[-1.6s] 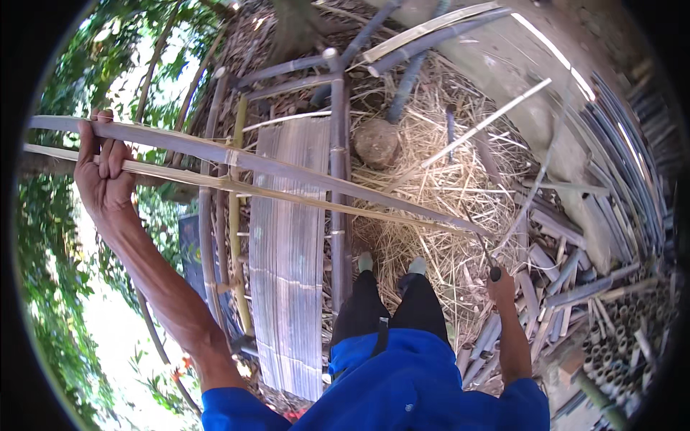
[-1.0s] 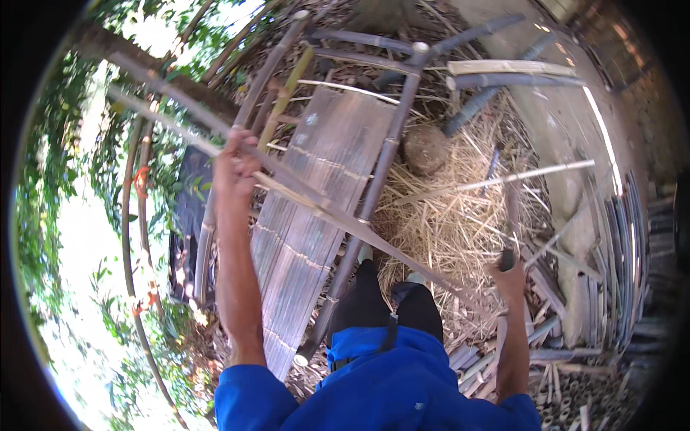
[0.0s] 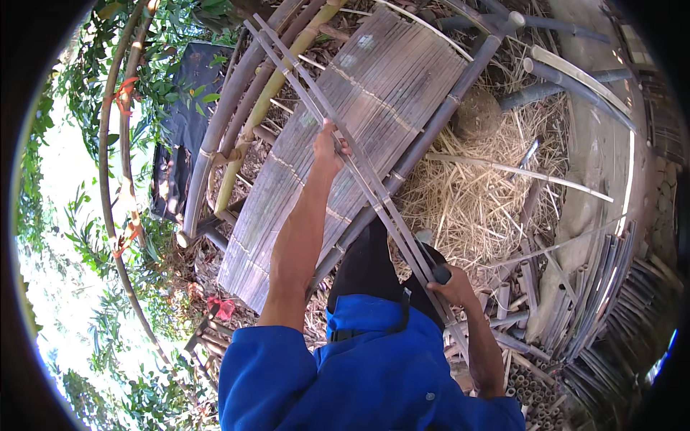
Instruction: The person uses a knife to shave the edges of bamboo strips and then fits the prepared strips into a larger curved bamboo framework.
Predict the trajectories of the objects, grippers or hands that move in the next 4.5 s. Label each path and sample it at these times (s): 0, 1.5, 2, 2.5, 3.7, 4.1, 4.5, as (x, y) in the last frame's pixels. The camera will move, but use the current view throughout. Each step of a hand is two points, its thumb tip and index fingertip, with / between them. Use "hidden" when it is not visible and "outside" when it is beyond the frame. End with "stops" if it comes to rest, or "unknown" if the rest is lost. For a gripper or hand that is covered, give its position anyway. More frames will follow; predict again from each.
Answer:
black-handled machete knife: (429, 262) (454, 182) (455, 192) (438, 190) (508, 230) (518, 254) (503, 273)
long split bamboo strip: (354, 162) (345, 189) (279, 131) (284, 132) hidden hidden hidden
left hand: (329, 119)/(341, 126) (367, 196)/(354, 187) (259, 158)/(254, 166) (268, 148)/(264, 154) (421, 156)/(422, 150) (481, 175)/(483, 165) (492, 168)/(495, 160)
right hand: (430, 287)/(439, 271) (475, 229)/(488, 214) (458, 226)/(472, 219) (448, 229)/(459, 221) (486, 245)/(486, 250) (503, 268)/(504, 271) (493, 281)/(492, 284)

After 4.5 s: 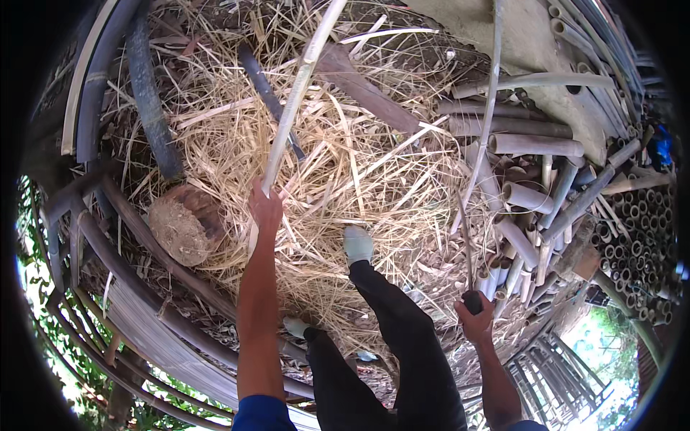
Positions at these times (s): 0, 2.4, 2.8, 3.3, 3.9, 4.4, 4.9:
black-handled machete knife: (468, 253) outside outside hidden hidden hidden hidden
right hand: (456, 303)/(463, 299) outside outside unknown

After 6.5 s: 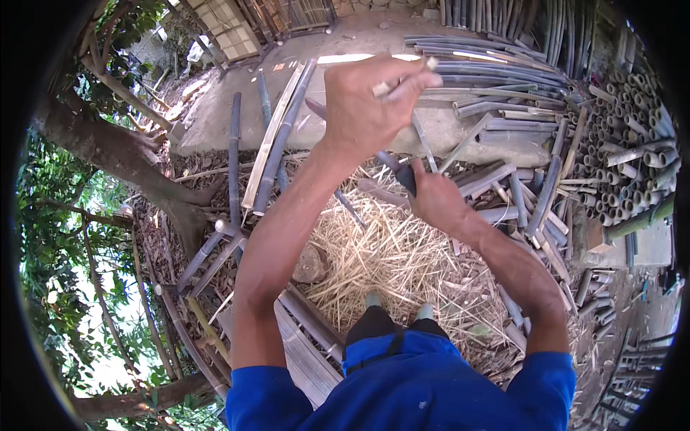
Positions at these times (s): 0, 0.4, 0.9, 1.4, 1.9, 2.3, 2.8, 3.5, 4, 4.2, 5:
black-handled machete knife: (384, 158) (358, 189) (303, 127) (310, 154) (303, 162) (288, 162) (311, 180) (381, 248) (364, 235) (362, 234) (361, 229)
long split bamboo strip: (401, 86) (313, 88) (277, 133) (290, 151) (278, 152) (275, 158) (286, 167) (287, 171) (319, 199) (323, 206) (331, 212)
left hand: (440, 88)/(427, 79) (366, 98)/(325, 54) outside (242, 66)/(246, 68) (230, 75)/(237, 81) (217, 90)/(224, 96) (226, 85)/(228, 99) (226, 84)/(228, 99) (321, 188)/(319, 189) (322, 182)/(319, 184) (316, 175)/(315, 177)
right hand: (398, 192)/(415, 176) (362, 208)/(373, 193) (346, 199)/(363, 165) (341, 201)/(353, 181) (334, 190)/(341, 173) (321, 185)/(328, 179) (340, 193)/(337, 179) (383, 255)/(387, 247) (368, 241)/(370, 233) (375, 245)/(372, 232) (375, 247)/(376, 241)

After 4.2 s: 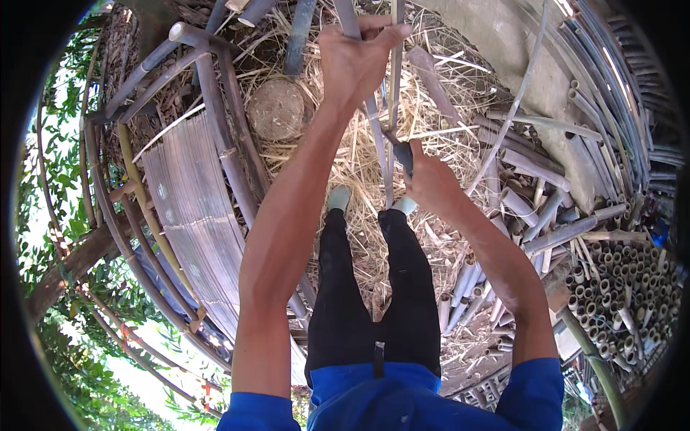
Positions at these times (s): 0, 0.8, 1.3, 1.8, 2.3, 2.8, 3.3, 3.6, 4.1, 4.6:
black-handled machete knife: (396, 147) (395, 130) (402, 207) (399, 212) (459, 112) (586, 142) (404, 144) (355, 136) (332, 201) (325, 230)
long split bamboo strip: (373, 75) (378, 92) (390, 95) (351, 86) (364, 104) (231, 206) (340, 131) (282, 112) (157, 282) (180, 352)
left hand: (407, 33)/(395, 30) (400, 12)/(391, 11) (414, 13)/(406, 10) (361, 15)/(358, 13) (412, 93)/(407, 81) (158, 167)/(179, 169) (348, 160)/(355, 144) (329, 174)/(337, 164) (133, 388)/(146, 358) (158, 382)/(166, 370)
right hand: (406, 180)/(413, 154) (401, 174)/(406, 162) (399, 219)/(404, 220) (399, 227)/(407, 216) (421, 175)/(444, 143) (524, 157)/(517, 162) (372, 177)/(392, 135) (342, 204)/(364, 158) (349, 270)/(363, 235) (351, 295)/(355, 267)

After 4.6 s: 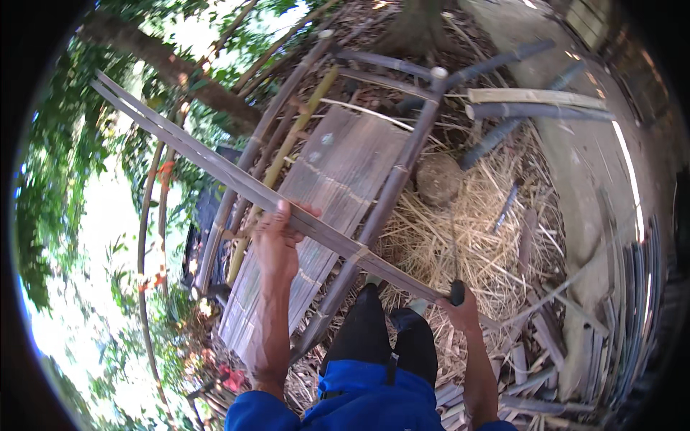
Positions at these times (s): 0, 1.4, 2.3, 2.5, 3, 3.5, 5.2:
black-handled machete knife: (454, 253) (273, 187) (345, 204) stops
long split bamboo strip: (296, 218) (274, 225) (282, 199) (282, 199) hidden hidden hidden
panel of flat bamboo slats: (320, 210) (320, 210) (320, 210) (320, 210) (320, 210) (320, 210) (343, 214)
left hand: (279, 203)/(299, 207) (285, 229)/(283, 230) (278, 204)/(277, 207) (279, 202)/(278, 206) (273, 193)/(263, 182) (263, 151)/(250, 145) (302, 222)/(297, 215)
right hand: (436, 302)/(447, 290) (295, 204)/(297, 188) (344, 235)/(359, 232) (345, 232)/(362, 229) (350, 227)/(363, 216) (366, 146)/(375, 145) (396, 186)/(407, 185)

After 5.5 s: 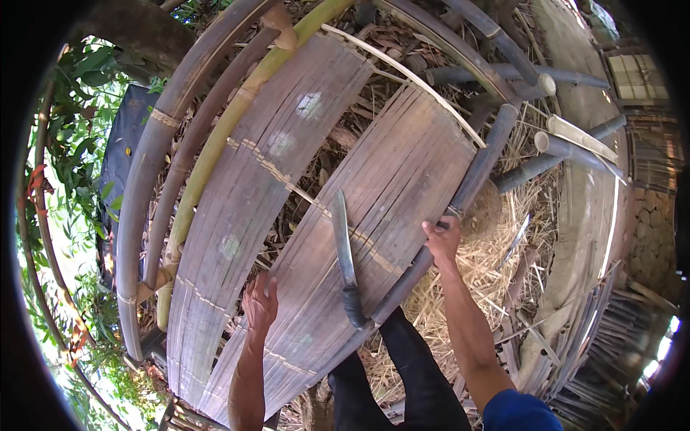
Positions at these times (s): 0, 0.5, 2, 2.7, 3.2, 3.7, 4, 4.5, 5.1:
panel of flat bamboo slats: (329, 259) (339, 246) stops
left hand: (275, 277)/(266, 272) (271, 277)/(264, 286) (290, 299)/(262, 271) (277, 290)/(262, 279) (289, 297)/(268, 280) (289, 303)/(267, 282) (291, 302)/(270, 282) (289, 304)/(271, 284) (286, 296)/(257, 276)
right hand: (428, 222)/(443, 219) (423, 220)/(435, 217) (443, 202)/(456, 197) (443, 113)/(463, 108) (434, 120)/(449, 103) (424, 116)/(444, 95) (427, 122)/(445, 98) (429, 111)/(451, 96) (421, 107)/(438, 89)

